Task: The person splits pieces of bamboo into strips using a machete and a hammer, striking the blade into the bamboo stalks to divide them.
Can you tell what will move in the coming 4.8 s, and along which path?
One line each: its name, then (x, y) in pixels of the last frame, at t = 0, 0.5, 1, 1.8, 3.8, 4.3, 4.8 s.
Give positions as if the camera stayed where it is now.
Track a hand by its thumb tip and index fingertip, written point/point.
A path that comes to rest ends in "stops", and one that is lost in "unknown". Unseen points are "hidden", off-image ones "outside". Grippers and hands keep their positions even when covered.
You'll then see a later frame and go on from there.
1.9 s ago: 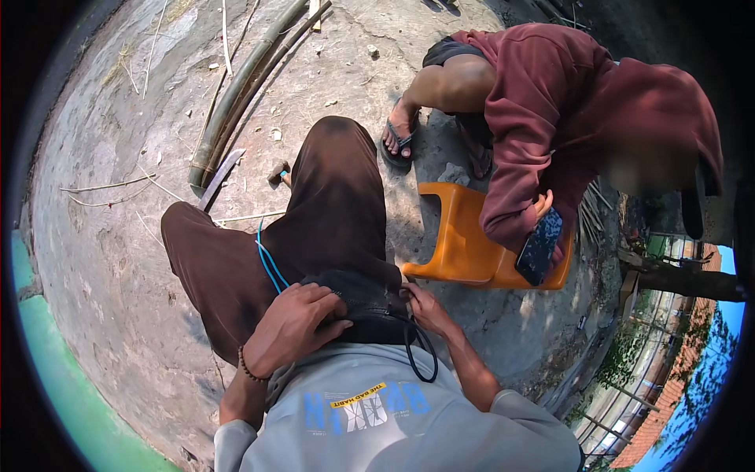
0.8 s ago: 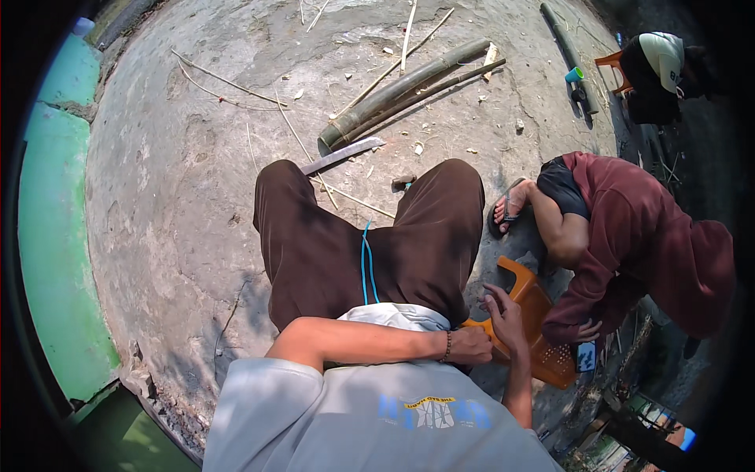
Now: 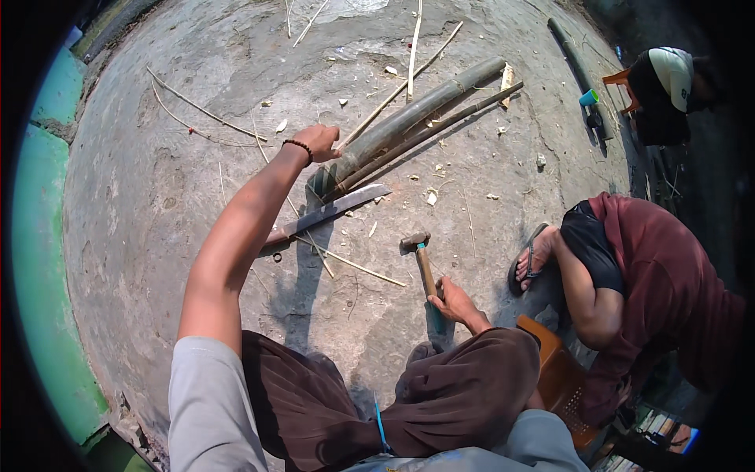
wide split bamboo half: (403, 122) (430, 114) (408, 115) (420, 167) (388, 127) (390, 126) (379, 127)
narrow bamboo slat: (427, 130) (427, 130) (427, 130) (444, 190) (487, 235) stops
left hand: (343, 153)/(338, 138) (375, 158)/(358, 141) (361, 152)/(340, 141) (372, 191)/(357, 194) (347, 173)/(338, 147) (347, 166)/(341, 148) (343, 147)/(341, 146)
right hand: (432, 294)/(441, 283) (447, 295)/(453, 284) (448, 225)/(450, 209) (387, 227)/(374, 224) (372, 289)/(370, 301) (372, 284)/(356, 282) (308, 319)/(303, 324)

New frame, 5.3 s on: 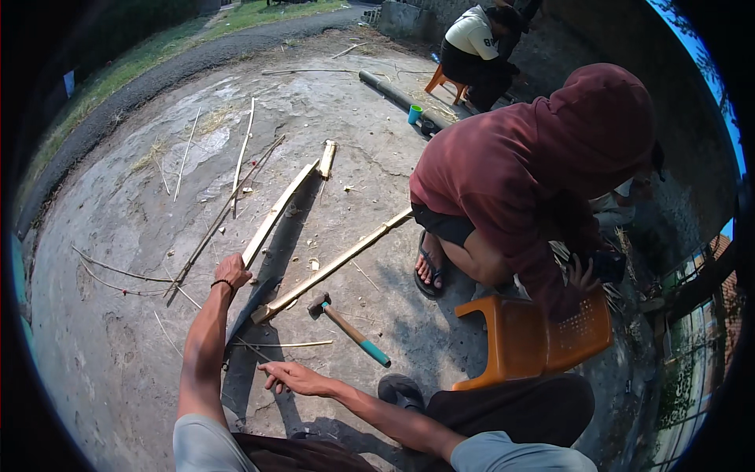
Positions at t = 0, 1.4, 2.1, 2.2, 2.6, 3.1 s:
wide split bamboo half: (260, 238) (253, 298) (290, 303) (294, 301) (282, 298) (157, 251)
machete: (239, 321) (239, 321) (251, 311) (254, 307) (243, 304) (42, 189)
left hand: (248, 271)/(239, 264) (258, 380)/(244, 371) (226, 351)/(209, 334) (232, 349)/(216, 332) (219, 339)/(205, 333) (34, 248)/(35, 284)
right hand: (271, 363)/(264, 369) (268, 265)/(247, 260) (321, 291)/(289, 255) (326, 297)/(293, 256) (299, 305)/(273, 268) (146, 218)/(154, 169)

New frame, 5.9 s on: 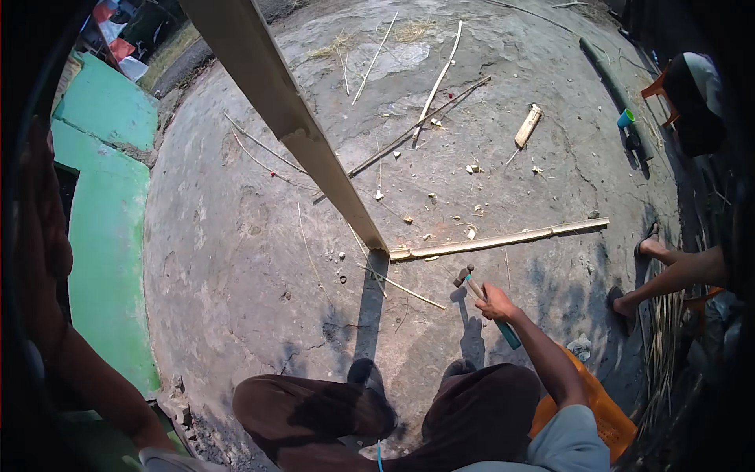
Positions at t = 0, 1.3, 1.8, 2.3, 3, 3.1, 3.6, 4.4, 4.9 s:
wide split bamboo half: (295, 127) (121, 350) (148, 302) (90, 304) (115, 218) (109, 218) (125, 249) (111, 263) (151, 257)
machete: hidden (200, 439) (178, 345) (111, 375) (112, 319) (107, 320) (134, 353) (121, 348) (148, 331)
right hand: (482, 300)/(491, 292) (112, 390)/(209, 414) (96, 287)/(248, 296) (61, 270)/(153, 344) unknown

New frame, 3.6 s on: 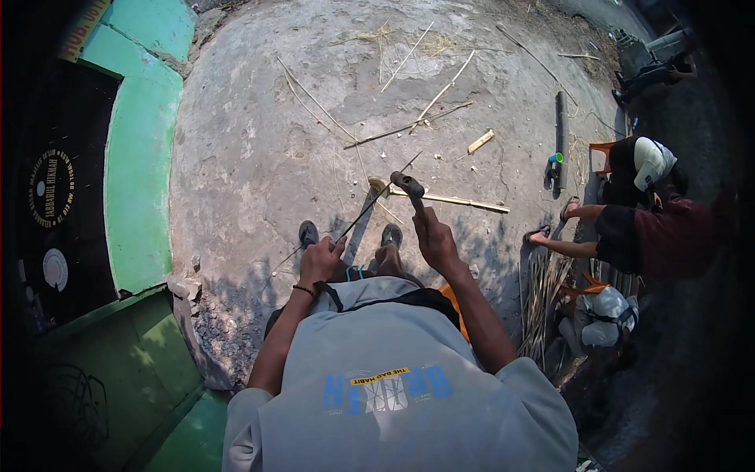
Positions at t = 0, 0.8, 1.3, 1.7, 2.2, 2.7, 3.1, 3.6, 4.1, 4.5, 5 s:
machete: (373, 203) (368, 202) (371, 200) (369, 190) (366, 187) (369, 187) (368, 188) (364, 197) stops
hammer with teal grip: (423, 221) (422, 225) (449, 221) (457, 217) (434, 225) (406, 201) (433, 195) (436, 200) (423, 206) (408, 203) (403, 199)
left hand: (344, 237)/(331, 248) (342, 237)/(329, 247) (343, 234)/(330, 245) (340, 224)/(327, 234) (339, 222)/(326, 235) (343, 222)/(330, 235) (342, 226)/(330, 240) (342, 230)/(328, 243) stops
right hand: (412, 217)/(417, 215) (410, 226)/(415, 224) (439, 225)/(419, 206) (449, 226)/(428, 220) (426, 221)/(421, 220) (408, 216)/(414, 212) (420, 214)/(424, 205) (427, 220)/(429, 219) (421, 229)/(423, 229) (411, 219)/(414, 219) (405, 212)/(411, 211)

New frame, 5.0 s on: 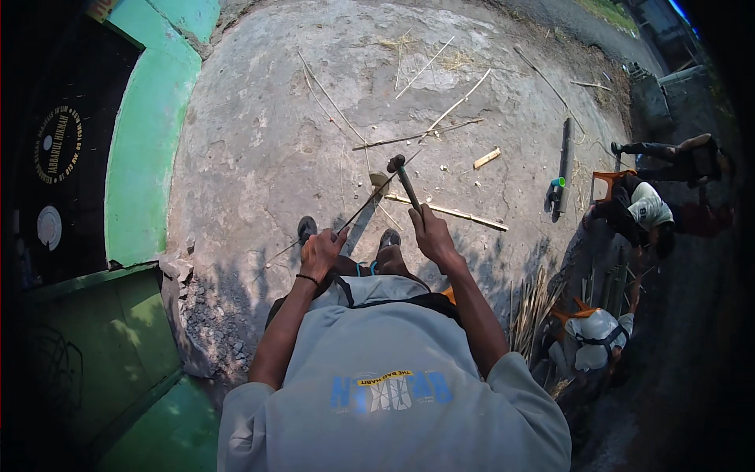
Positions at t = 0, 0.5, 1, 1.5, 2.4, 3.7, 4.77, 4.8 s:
wide split bamboo half: (380, 182) (388, 190) (375, 185) (383, 187) (390, 190) (388, 200) (397, 194) (394, 199)
machete: (370, 199) (379, 206) (364, 202) (370, 206) (361, 195) (373, 215) (377, 204) (373, 206)

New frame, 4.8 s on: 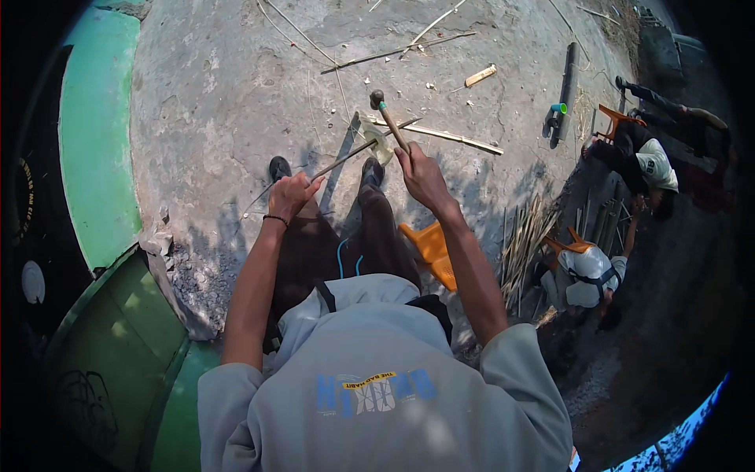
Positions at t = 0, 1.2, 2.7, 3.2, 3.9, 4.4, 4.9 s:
wide split bamboo half: (376, 143) (347, 109) (322, 95) (316, 91) (314, 91) (315, 108) (331, 104)
machete: (352, 153) (324, 130) (311, 117) (313, 111) (309, 113) (306, 130) (326, 119)
hammer with teal grip: (396, 135) (396, 110) (372, 106) (370, 102) (366, 95) (370, 88) (365, 168)
left hand: (323, 176)/(303, 183) (302, 150)/(284, 163) (292, 139)/(277, 152) (293, 132)/(277, 147) (290, 130)/(273, 144) (292, 144)/(276, 156) (303, 142)/(285, 157)
right hand: (404, 151)/(412, 156) (387, 128)/(395, 129) (368, 118)/(381, 113) (369, 115)/(377, 113) (368, 108)/(375, 114) (370, 106)/(376, 111) (373, 171)/(379, 176)

